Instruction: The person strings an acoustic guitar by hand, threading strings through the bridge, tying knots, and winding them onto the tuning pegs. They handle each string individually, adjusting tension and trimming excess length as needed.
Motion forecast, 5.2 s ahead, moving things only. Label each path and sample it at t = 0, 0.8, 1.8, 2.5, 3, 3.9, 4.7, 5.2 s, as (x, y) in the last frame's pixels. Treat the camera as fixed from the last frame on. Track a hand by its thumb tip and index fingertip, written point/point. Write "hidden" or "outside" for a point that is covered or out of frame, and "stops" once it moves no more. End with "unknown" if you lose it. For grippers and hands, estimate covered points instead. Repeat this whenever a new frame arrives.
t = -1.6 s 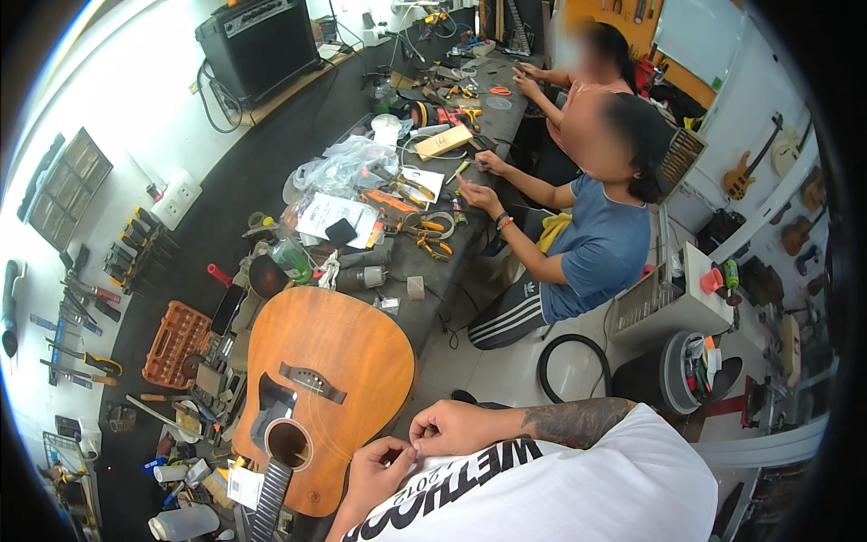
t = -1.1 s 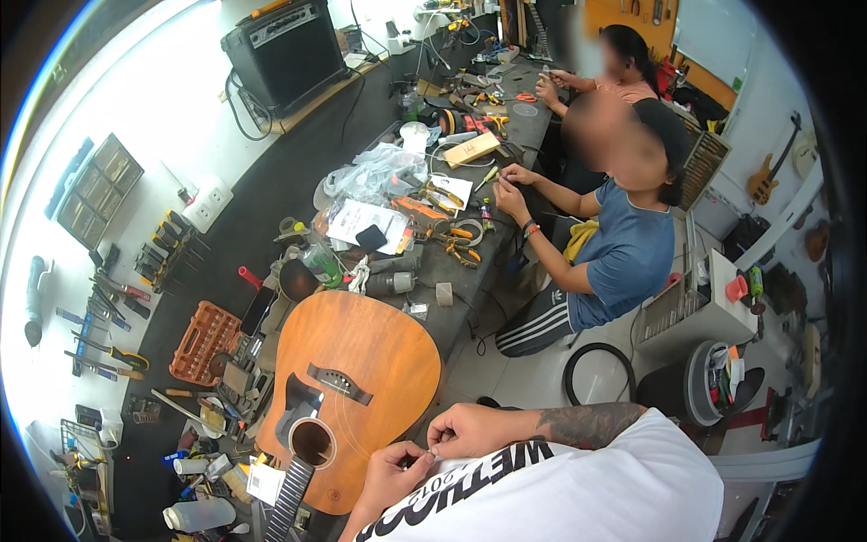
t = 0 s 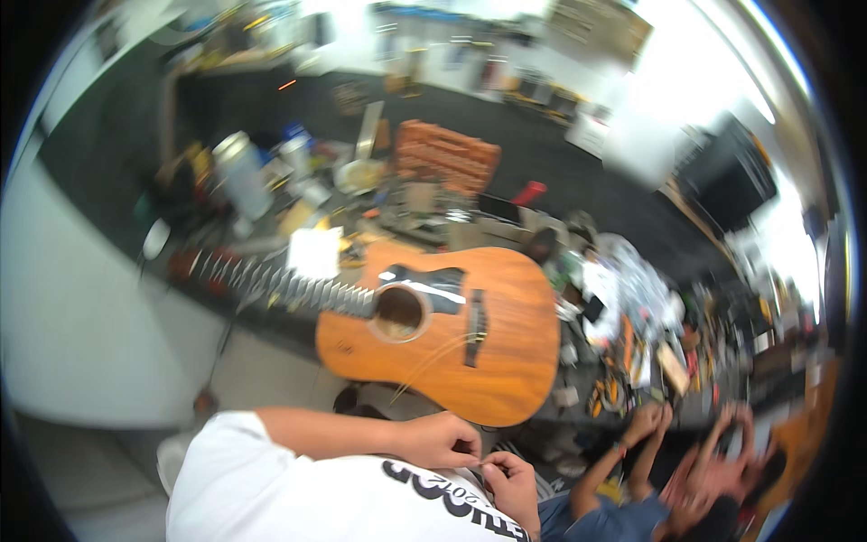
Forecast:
bronze guitar string: (481, 462) hidden (173, 505) (165, 446) (170, 439) (263, 537) (399, 415) (459, 316)
left hand: (475, 463)/(471, 459) (299, 367)/(294, 367) (174, 498)/(177, 499) (161, 442)/(168, 446) (165, 437)/(171, 439) (258, 537)/(262, 536) (386, 409)/(390, 407) (440, 319)/(451, 316)
right hand: (489, 464)/(483, 465) (309, 369)/(315, 374) (169, 502)/(173, 507) (163, 447)/(166, 448) (168, 443)/(170, 440) outside/(260, 541) (424, 436)/(417, 432) (511, 414)/(500, 409)

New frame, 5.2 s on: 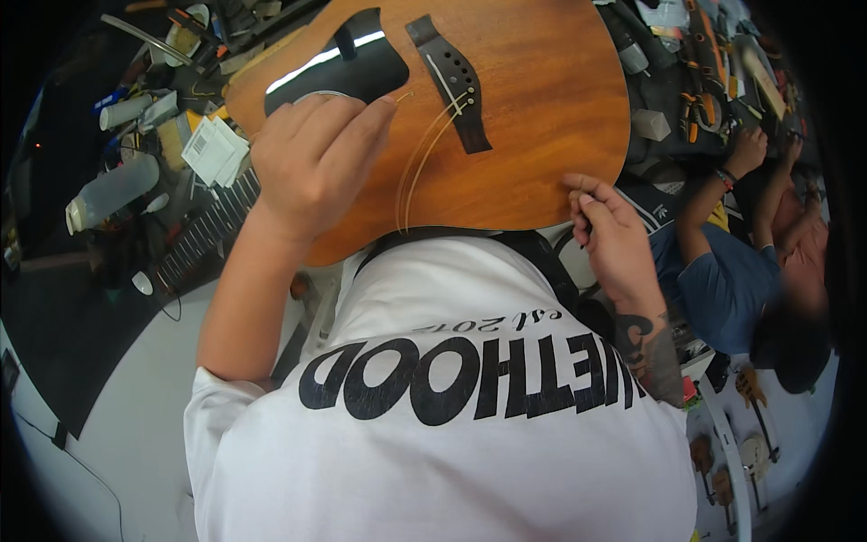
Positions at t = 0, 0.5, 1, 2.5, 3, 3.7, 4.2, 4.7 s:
bronze guitar string: (401, 99) (313, 63) (319, 28) (349, 36) (348, 43) (364, 16) (350, 19) (370, 108)
black bridge pin: hidden (573, 133) (517, 96) (493, 102) (491, 104) (485, 105) (485, 104) (476, 92)
left hand: (373, 124)/(385, 111) (423, 95)/(432, 91) (428, 73)/(443, 85) (461, 81)/(462, 91) (455, 90)/(457, 95) (454, 84)/(450, 100) (447, 85)/(447, 98) (437, 119)/(435, 89)
right hand: (581, 194)/(562, 183) (561, 139)/(555, 119) (514, 104)/(525, 84) (503, 121)/(504, 99) (498, 124)/(499, 100) (495, 122)/(494, 99) (489, 124)/(492, 102) (486, 108)/(488, 92)

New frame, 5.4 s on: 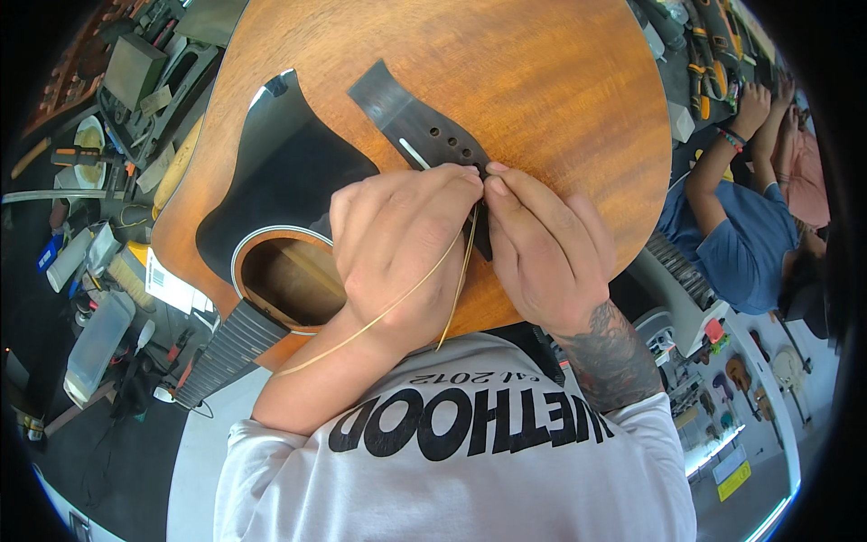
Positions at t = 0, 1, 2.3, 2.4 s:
bronze guitar string: (386, 310) (371, 308) (346, 283) (341, 283)
right hand: (500, 200)/(498, 179) (501, 197)/(510, 181) (514, 188)/(498, 163) (509, 194)/(492, 168)

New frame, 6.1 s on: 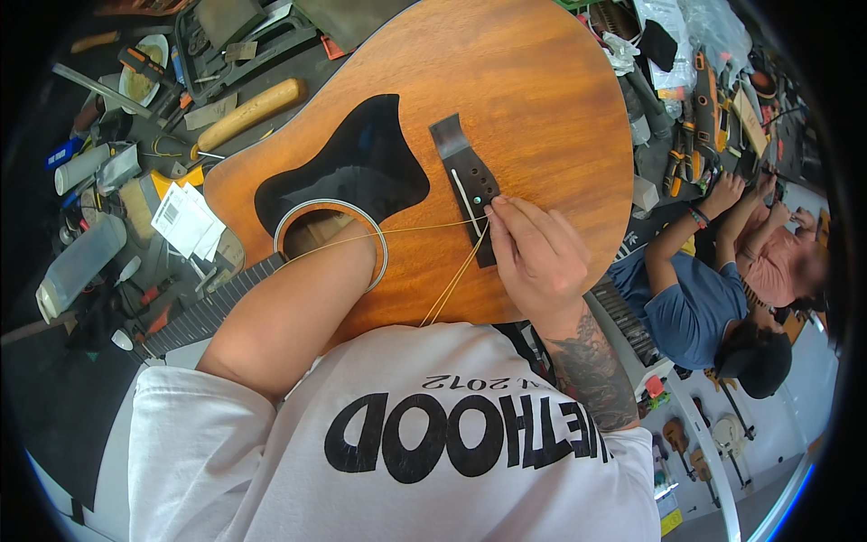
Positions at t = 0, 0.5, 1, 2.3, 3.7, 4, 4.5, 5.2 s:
bronze guitar string: hidden hidden (366, 238) (369, 240) (382, 258) (380, 268) (374, 262) (349, 240)
right hand: (501, 214)/(505, 201) (501, 215)/(504, 203) (503, 212)/(504, 197) (514, 199)/(503, 189) (520, 212)/(506, 193) (523, 217)/(507, 192) (523, 212)/(508, 191) (481, 213)/(492, 207)

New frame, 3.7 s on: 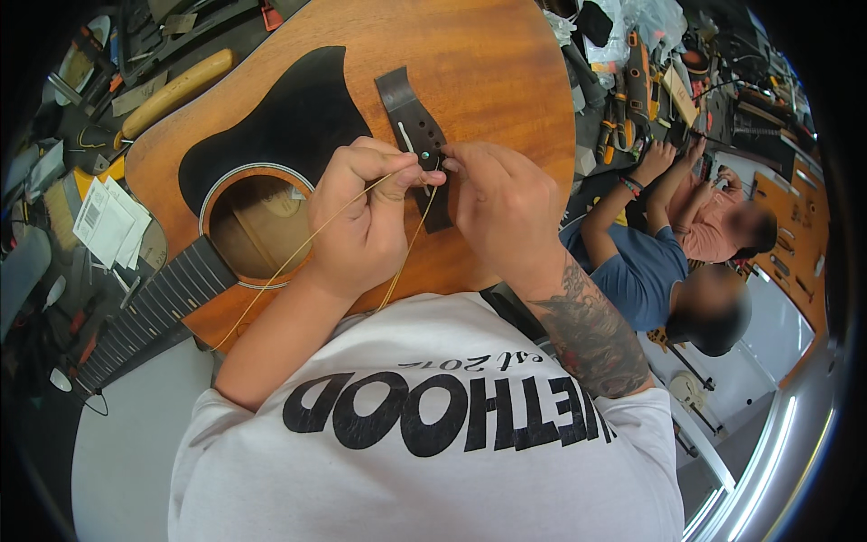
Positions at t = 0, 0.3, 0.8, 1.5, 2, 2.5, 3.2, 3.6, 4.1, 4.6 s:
bronze guitar string: (325, 224) (323, 236) (316, 230) (288, 202) (284, 209) (276, 228) (243, 214) (222, 204) (342, 134) (363, 154)
black bridge pin: (442, 160) (436, 161) (440, 158) hidden hidden hidden hidden (445, 152) (455, 144) (458, 154)
left hand: (405, 166)/(406, 162) (405, 166)/(404, 163) (414, 170)/(412, 164) (355, 145)/(355, 145) (363, 157)/(359, 157) (361, 170)/(355, 171) (352, 167)/(379, 158) (362, 145)/(392, 143) (390, 142)/(418, 140) (388, 157)/(410, 160)
right hand: (467, 173)/(453, 151) (471, 177)/(455, 149) (471, 173)/(456, 148) (428, 173)/(439, 167) (427, 181)/(437, 177) (423, 186)/(433, 182) (446, 170)/(440, 162) (471, 147)/(459, 134) (459, 143)/(479, 135) (447, 139)/(462, 149)

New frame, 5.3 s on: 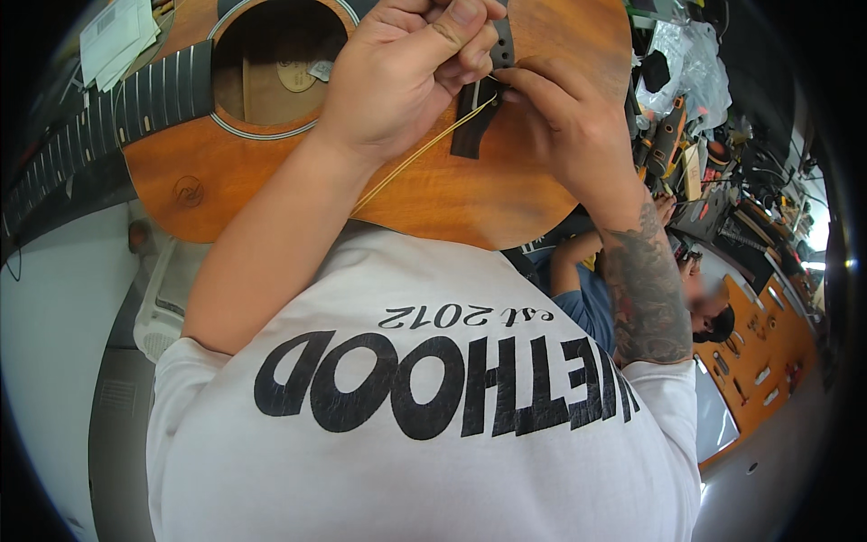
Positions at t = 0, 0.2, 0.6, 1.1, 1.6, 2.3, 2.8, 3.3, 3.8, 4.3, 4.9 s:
bronze guitar string: (466, 17) (463, 20) (456, 26) hidden hidden (454, 26) outside outside outside outside hidden
black bridge pin: (496, 80) (495, 74) (500, 76) (509, 76) (511, 76) (513, 73) (525, 78) (514, 70) (515, 79) stops
left hand: outside/(479, 4) outside/(479, 2) outside/(494, 0) outside outside outside outside outside outside outside (439, 2)/(461, 9)
right hand: (528, 97)/(509, 75) (535, 93)/(509, 69) (547, 95)/(522, 73) (554, 94)/(535, 73) (546, 92)/(524, 76) (523, 79)/(533, 71) (537, 79)/(546, 80) (514, 84)/(534, 85) (519, 76)/(529, 103) (513, 77)/(526, 104) (505, 70)/(513, 106)

